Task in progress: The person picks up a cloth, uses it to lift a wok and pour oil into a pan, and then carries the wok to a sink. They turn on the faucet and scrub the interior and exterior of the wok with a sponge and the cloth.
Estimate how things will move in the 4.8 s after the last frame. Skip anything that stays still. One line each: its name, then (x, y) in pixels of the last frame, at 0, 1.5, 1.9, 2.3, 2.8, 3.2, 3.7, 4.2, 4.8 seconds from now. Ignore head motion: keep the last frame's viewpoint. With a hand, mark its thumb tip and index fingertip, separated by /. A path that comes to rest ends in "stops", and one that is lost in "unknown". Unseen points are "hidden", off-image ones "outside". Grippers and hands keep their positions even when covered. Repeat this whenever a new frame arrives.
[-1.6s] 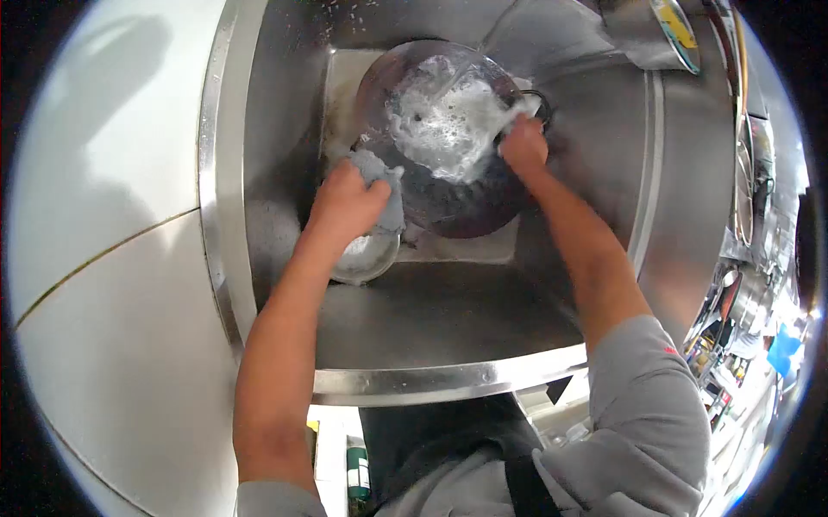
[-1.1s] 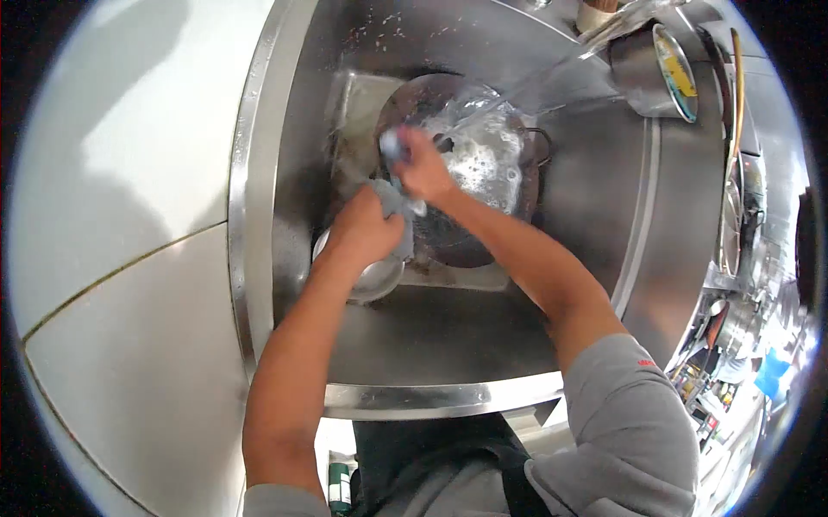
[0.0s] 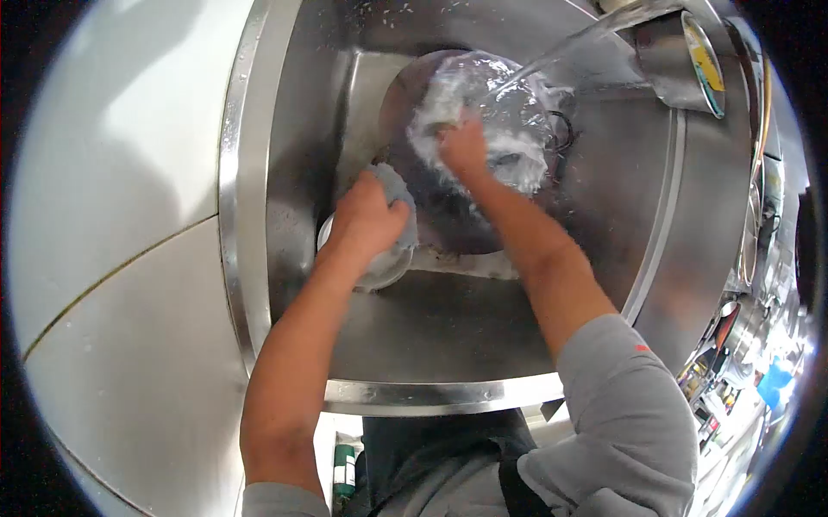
dark two-handled wok: (468, 151) (470, 156) (472, 158) (477, 158) (474, 163) (491, 171) (550, 243) (600, 358) (610, 326)
grey cloth: (395, 198) (397, 203) (399, 204) (402, 208) (402, 206) (407, 236) (538, 215) (582, 384) (552, 323)
blue-grey scrubbing sponge: (453, 119) (416, 187) (483, 73) (480, 186) (514, 122) (455, 244) (559, 265) (612, 274) (613, 271)
left hand: (398, 202)/(373, 187) (393, 208)/(377, 194) (401, 202)/(380, 191) (405, 206)/(387, 196) (403, 204)/(388, 196) (414, 230)/(393, 220) (566, 177)/(538, 167) (570, 416)/(596, 333) (565, 361)/(559, 318)
right hand: (444, 132)/(455, 119) (419, 203)/(417, 187) (476, 91)/(489, 70) (488, 191)/(483, 171) (482, 134)/(491, 110) (464, 261)/(463, 247) (559, 286)/(560, 253) (625, 318)/(598, 267) (647, 300)/(615, 259)

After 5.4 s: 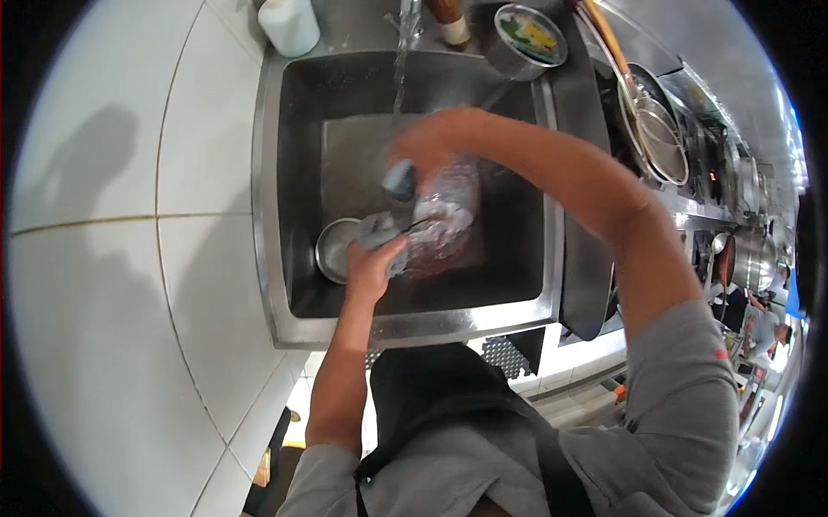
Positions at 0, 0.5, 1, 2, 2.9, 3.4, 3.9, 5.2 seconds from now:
dark two-handled wok: (442, 213) (392, 193) (385, 196) (413, 235) (419, 227) (410, 223) (407, 203) (389, 166)
grey cloth: (382, 238) (317, 229) (310, 231) (331, 234) (335, 223) (328, 224) (322, 212) (314, 148)
blue-grey scrubbing sponge: (400, 178) (519, 24) (525, 18) hidden (380, 212) (410, 180) (487, 238) (546, 55)
left hand: (400, 245)/(391, 229) (326, 216)/(319, 211) (317, 217)/(318, 210) (330, 215)/(338, 216) (344, 209)/(346, 211) (338, 217)/(338, 214) (333, 203)/(331, 198) (325, 138)/(329, 142)
right hand: (425, 191)/(397, 172) (509, 30)/(528, 13) (520, 16)/(540, 16) (475, 208)/(472, 215) (388, 228)/(385, 209) (412, 180)/(420, 172) (471, 203)/(474, 208) (378, 78)/(372, 88)

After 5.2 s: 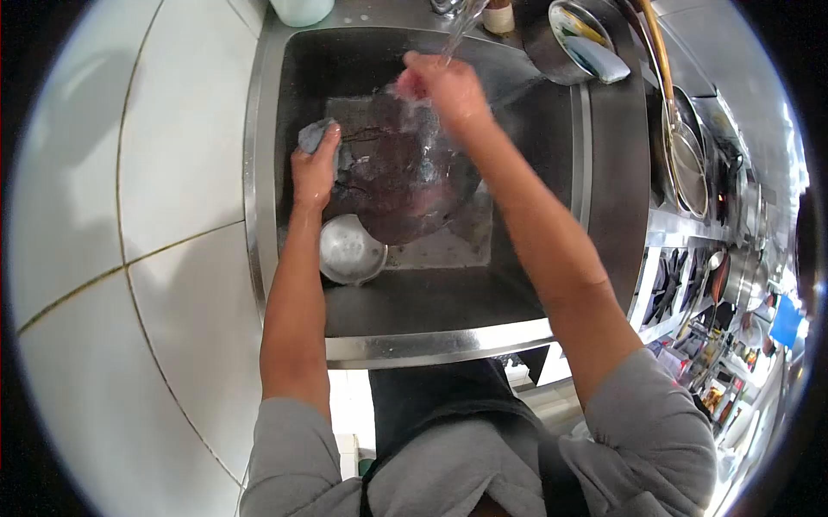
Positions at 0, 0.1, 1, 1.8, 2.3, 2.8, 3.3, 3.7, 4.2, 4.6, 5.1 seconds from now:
dark two-handled wok: (406, 165) (415, 158) (422, 142) (418, 115) (432, 123) (437, 160) (443, 159) (445, 169) (443, 183) (432, 221) (493, 328)
grey cloth: (318, 138) (316, 145) (346, 187) (323, 185) (403, 190) (360, 186) (354, 200) (347, 211) (366, 240) (344, 276) (352, 420)
left hand: (333, 128)/(336, 132) (329, 133)/(332, 134) (325, 166)/(343, 155) (341, 181)/(318, 162) (430, 185)/(405, 178) (379, 156)/(362, 149) (363, 161)/(362, 164) (359, 168)/(354, 167) (382, 200)/(367, 188) (366, 249)/(340, 230) (401, 405)/(339, 363)
right hand: (407, 63)/(397, 74) (403, 100)/(412, 85) (423, 55)/(405, 62) (480, 98)/(475, 99) (459, 47)/(456, 53) (416, 53)/(404, 49) (440, 51)/(419, 41) (419, 180)/(404, 193) (365, 207)/(361, 204) outside (623, 272)/(675, 222)

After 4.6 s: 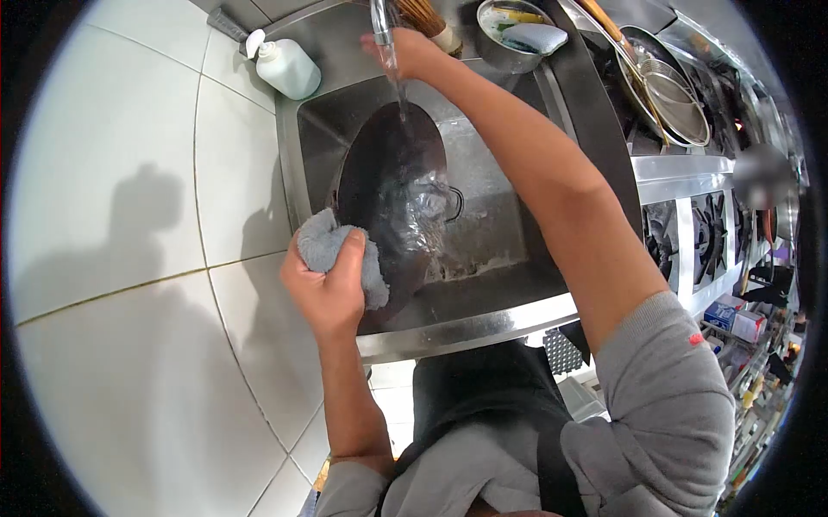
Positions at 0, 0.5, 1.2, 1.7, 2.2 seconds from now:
dark two-handled wok: (392, 207) (436, 267) (660, 476) (672, 449) (706, 424)
grey cloth: (340, 252) (324, 319) outside (703, 471) (764, 398)
left hand: (349, 232)/(335, 225) (337, 293)/(316, 281) unknown
right hand: (375, 49)/(381, 45) (565, 205)/(588, 140) (616, 474)/(617, 463) (636, 445)/(632, 444) (654, 442)/(653, 440)

